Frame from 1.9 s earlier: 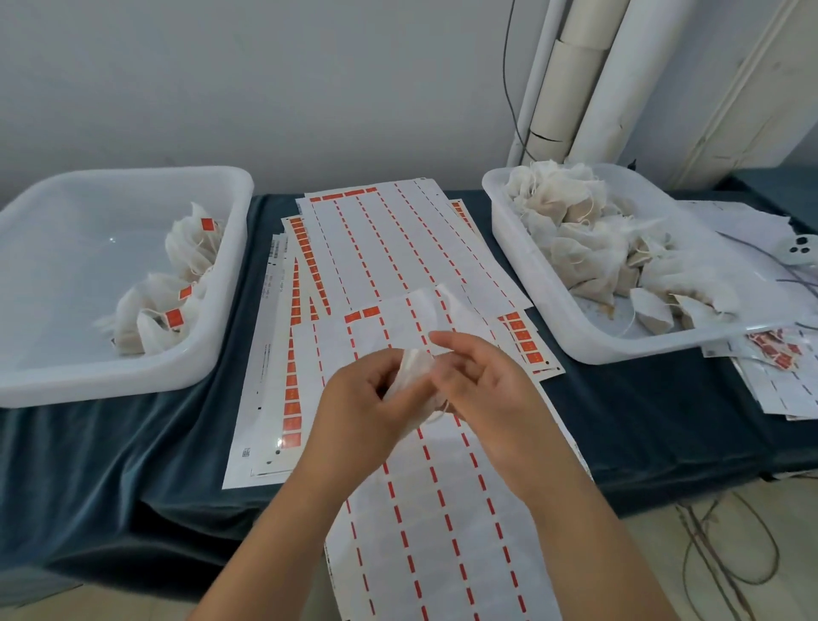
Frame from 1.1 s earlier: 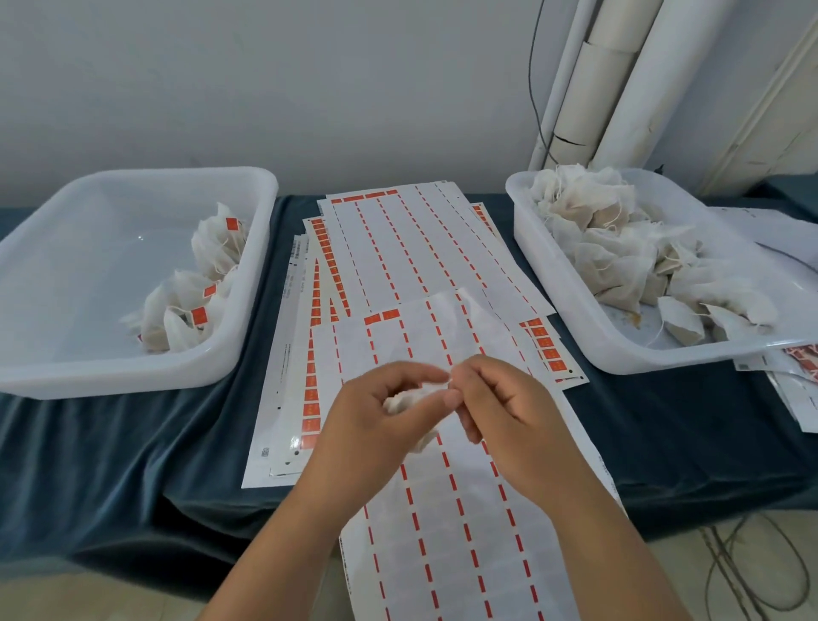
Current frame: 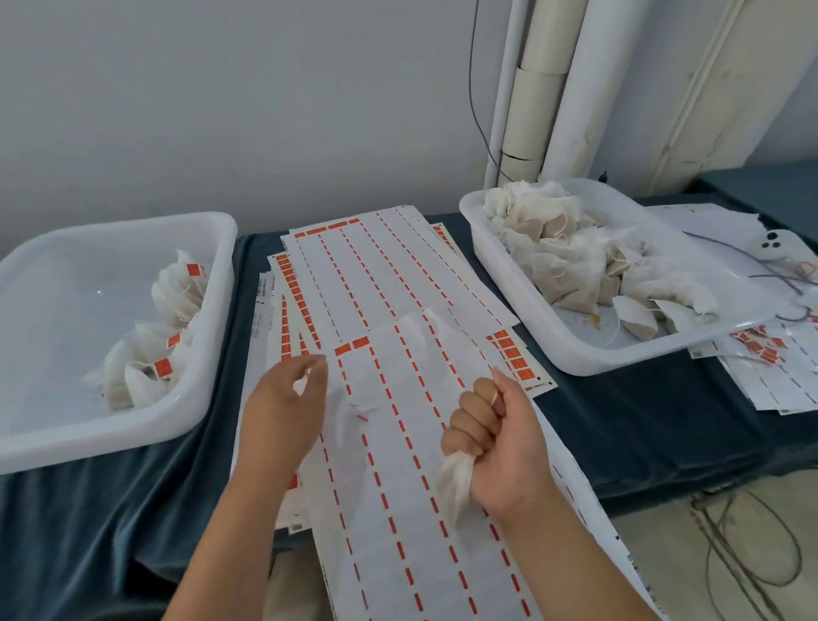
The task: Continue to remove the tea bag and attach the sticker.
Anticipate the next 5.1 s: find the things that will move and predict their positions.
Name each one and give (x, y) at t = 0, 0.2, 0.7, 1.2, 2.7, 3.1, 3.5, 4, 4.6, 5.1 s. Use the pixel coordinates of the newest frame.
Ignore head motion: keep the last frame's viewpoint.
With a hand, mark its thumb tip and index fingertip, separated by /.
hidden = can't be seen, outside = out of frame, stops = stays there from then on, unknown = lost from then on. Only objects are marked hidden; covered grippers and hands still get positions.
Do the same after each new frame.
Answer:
white tea bag: (456, 480) (453, 489) (449, 492) (443, 476) hidden hidden (461, 450) (488, 482) (456, 518) (447, 529)
red sticker: (351, 346) (351, 346) (359, 330) (365, 362) (392, 348) (398, 341) (425, 340) (443, 358) (380, 393) (392, 403)
sticker sheet with red dashes: (428, 480) (423, 475) (396, 416) (388, 401) (407, 496) (394, 492) (399, 472) (420, 523) stops
left hand: (324, 357)/(323, 352) (318, 339)/(310, 324) (357, 343)/(342, 332) (344, 379)/(347, 383) (364, 370)/(378, 357) (357, 363)/(375, 348) (341, 363)/(350, 363) (354, 347)/(329, 317) (370, 386)/(385, 385) (416, 439)/(438, 454)
right hand: (486, 372)/(501, 421) (483, 379)/(492, 427) (468, 383)/(485, 428) (466, 371)/(478, 419) (381, 372)/(379, 359) (391, 367)/(397, 355) (444, 343)/(439, 344) (454, 362)/(456, 367) (414, 406)/(407, 386) (404, 431)/(367, 417)

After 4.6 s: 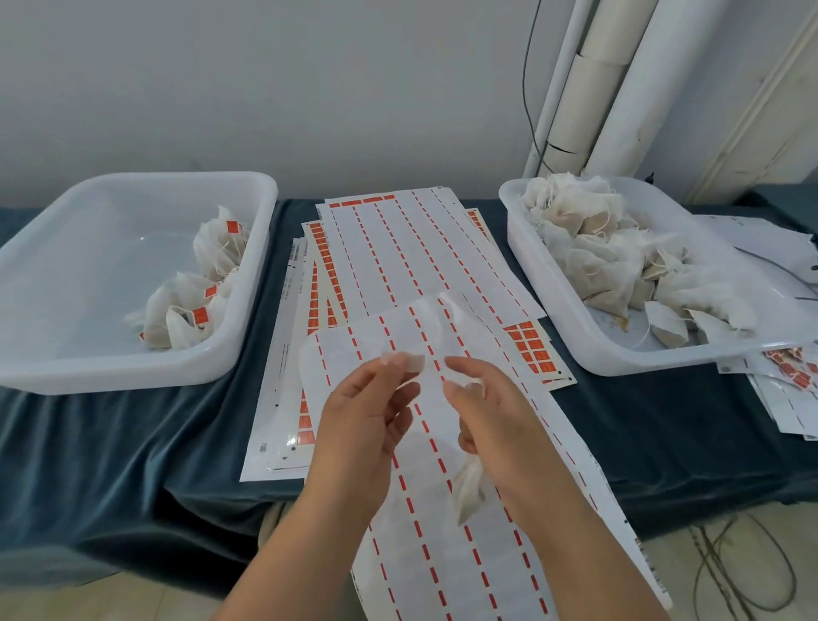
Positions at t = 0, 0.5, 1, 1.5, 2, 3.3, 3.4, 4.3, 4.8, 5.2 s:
white tea bag: (469, 489) (461, 498) (433, 485) (416, 481) (399, 483) (385, 500) (386, 502) (397, 492) (395, 483) (401, 478)
red sticker: (408, 364) (420, 374) (434, 385) (443, 391) (443, 402) (442, 411) (440, 410) (426, 387) stops
left hand: (399, 356)/(412, 356) (436, 412)/(456, 429) (444, 378)/(463, 393) (434, 372)/(453, 381) (445, 385)/(457, 402) (448, 417)/(448, 413) (445, 418)/(444, 413) (420, 388)/(427, 389) (408, 383)/(429, 395) (407, 382)/(421, 394)
right hand: (440, 380)/(435, 360) (431, 400)/(398, 382) (443, 378)/(443, 367) (449, 364)/(444, 372) (445, 372)/(445, 383) (438, 374)/(439, 384) (437, 373)/(436, 382) (438, 377)/(423, 397) (434, 377)/(417, 397) (430, 386)/(415, 403)

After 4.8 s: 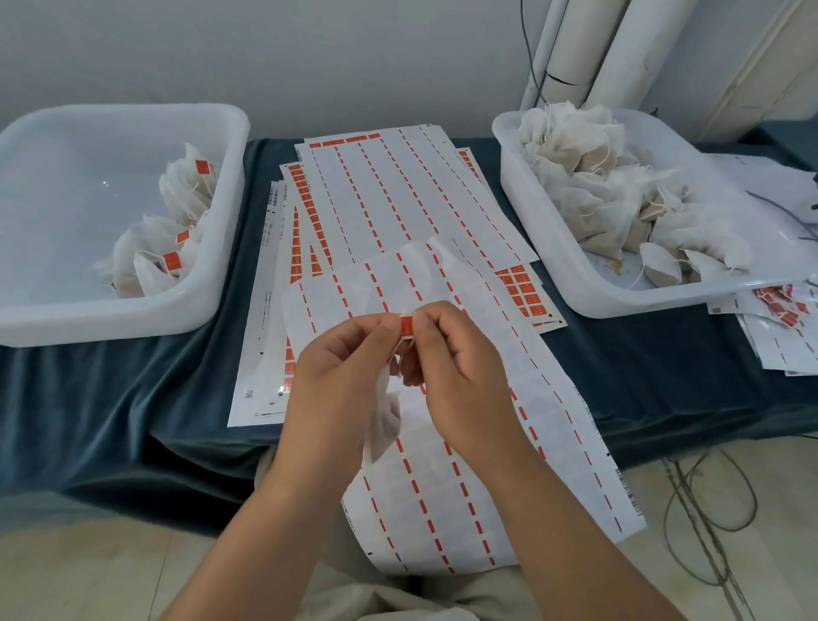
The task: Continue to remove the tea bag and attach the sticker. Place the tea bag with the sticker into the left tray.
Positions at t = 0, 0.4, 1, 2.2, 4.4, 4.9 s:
white tea bag: (382, 423) (389, 418) (250, 471) (134, 261) stops
red sticker: (406, 327) (406, 330) (319, 383) (148, 235) stops
sticker sheet with red dashes: (419, 416) (419, 416) (419, 416) (463, 367) (468, 427) (482, 459)
sticker sheet with red dashes: (399, 190) (399, 190) (399, 190) (399, 190) (434, 296) (422, 325)
red sticker: (317, 145) (317, 145) (317, 145) (317, 145) (320, 198) (309, 201)
left hand: (393, 322)/(415, 333) (392, 321)/(407, 333) (318, 366)/(329, 381) (315, 187)/(324, 192) (291, 284)/(299, 280) (382, 342)/(372, 316)
right hand: (420, 316)/(402, 337) (415, 323)/(401, 343) (413, 341)/(404, 353) (423, 383)/(445, 336) (597, 272)/(554, 261) (547, 363)/(554, 354)

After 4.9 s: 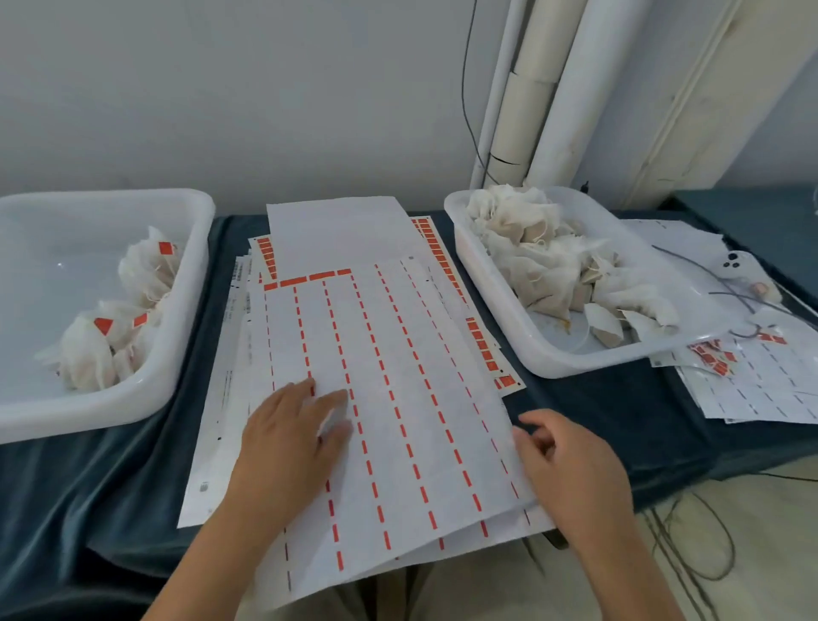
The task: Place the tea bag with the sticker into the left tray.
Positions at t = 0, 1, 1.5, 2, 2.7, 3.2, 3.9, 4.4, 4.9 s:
sticker sheet with red dashes: (383, 403) (366, 397) (366, 397) (366, 397) (366, 397) (366, 397) (366, 397) (366, 397) (403, 388)
white tea bag: (605, 324) (585, 311) (507, 306) (406, 409) (394, 422) (413, 435) (433, 448) (422, 478) (424, 477)
red sticker: (271, 286) (279, 291) (279, 291) (279, 291) (279, 291) (279, 291) (279, 291) (279, 291) (343, 268)
left hand: (346, 419)/(337, 391) (382, 438)/(353, 390) (431, 378)/(397, 327) (448, 388)/(425, 385) (391, 383)/(409, 406) (413, 411)/(415, 443) (283, 317)/(261, 325) (316, 299)/(297, 292) (343, 292)/(323, 275)
right hand: (508, 430)/(515, 421) (598, 282)/(594, 289) (530, 257)/(517, 248) (429, 356)/(419, 351) (460, 341)/(448, 350) (454, 333)/(444, 344) (450, 357)/(427, 341) (423, 379)/(400, 368) (421, 380)/(396, 370)

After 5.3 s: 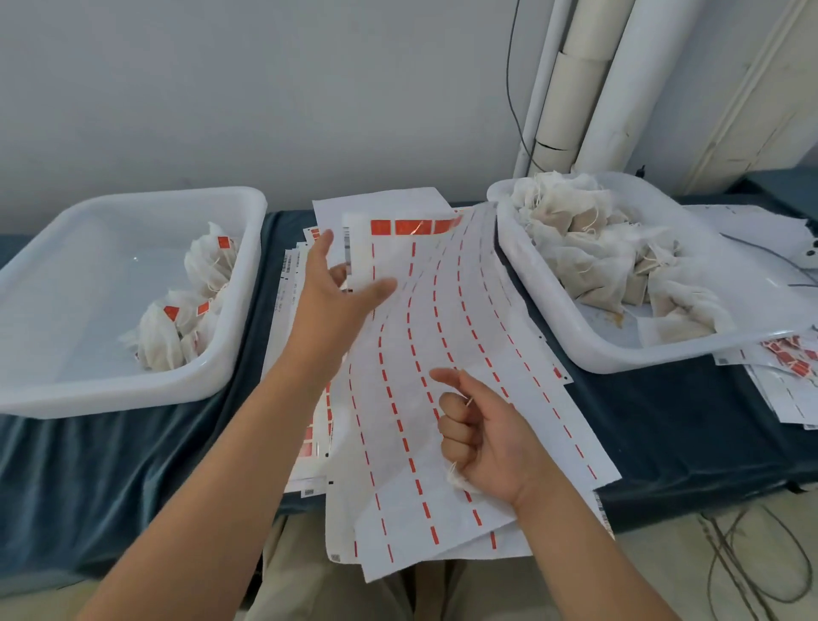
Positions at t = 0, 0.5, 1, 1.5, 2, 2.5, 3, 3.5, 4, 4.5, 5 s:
sticker sheet with red dashes: (428, 371) (434, 533) (411, 548) (411, 543) (413, 537) (418, 554) (415, 526) (402, 455) (411, 497) stops
white tea bag: (460, 480) (426, 483) (438, 480) (449, 478) (458, 475) (430, 496) (459, 477) (483, 462) (460, 479) (462, 479) (431, 520)
red sticker: hidden (397, 379) (391, 387) (393, 395) (400, 401) (390, 397) (395, 397) (453, 366) (383, 395) (395, 396) (401, 413)
left hand: (392, 276)/(330, 228) (387, 372)/(412, 364) (398, 362)/(404, 364) (393, 380)/(412, 376) (400, 378)/(416, 376) (394, 374)/(413, 378) (383, 370)/(406, 382) (268, 361)/(285, 332) (422, 361)/(447, 377) (400, 376)/(426, 369) (430, 395)/(442, 413)
right hand: (451, 373)/(430, 374) (423, 358)/(437, 313) (420, 376)/(427, 355) (421, 374)/(428, 381) (422, 378)/(422, 391) (415, 381)/(411, 400) (421, 374)/(414, 387) (492, 353)/(479, 348) (437, 375)/(413, 384) (451, 375)/(433, 389) (422, 382)/(426, 445)

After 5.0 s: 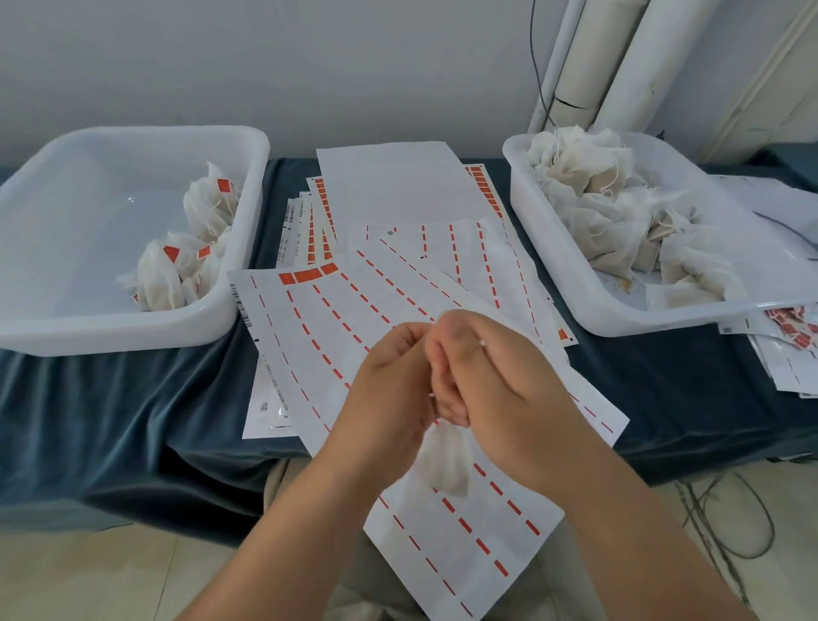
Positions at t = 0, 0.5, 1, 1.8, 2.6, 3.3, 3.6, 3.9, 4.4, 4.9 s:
white tea bag: (445, 458) (423, 457) (412, 456) (397, 454) (388, 454) (380, 455) (385, 465) (383, 465) (388, 441) (400, 434)
red sticker: (442, 336) (447, 352) (449, 366) (439, 356) (428, 376) (426, 371) (425, 375) (430, 379) (422, 357) (415, 341)
left hand: (444, 342)/(456, 360) (427, 339)/(444, 354) (418, 355)/(429, 371) (419, 341)/(446, 355) (410, 345)/(425, 363) (383, 330)/(424, 340) (415, 351)/(429, 343) (427, 366)/(433, 341) (419, 343)/(400, 312) (396, 331)/(396, 306)
right hand: (444, 321)/(446, 383) (461, 298)/(489, 331) (445, 324)/(482, 354) (446, 327)/(458, 349) (435, 347)/(454, 363) (440, 336)/(460, 371) (434, 327)/(451, 354) (438, 326)/(456, 357) (435, 311)/(405, 374) (418, 342)/(413, 373)

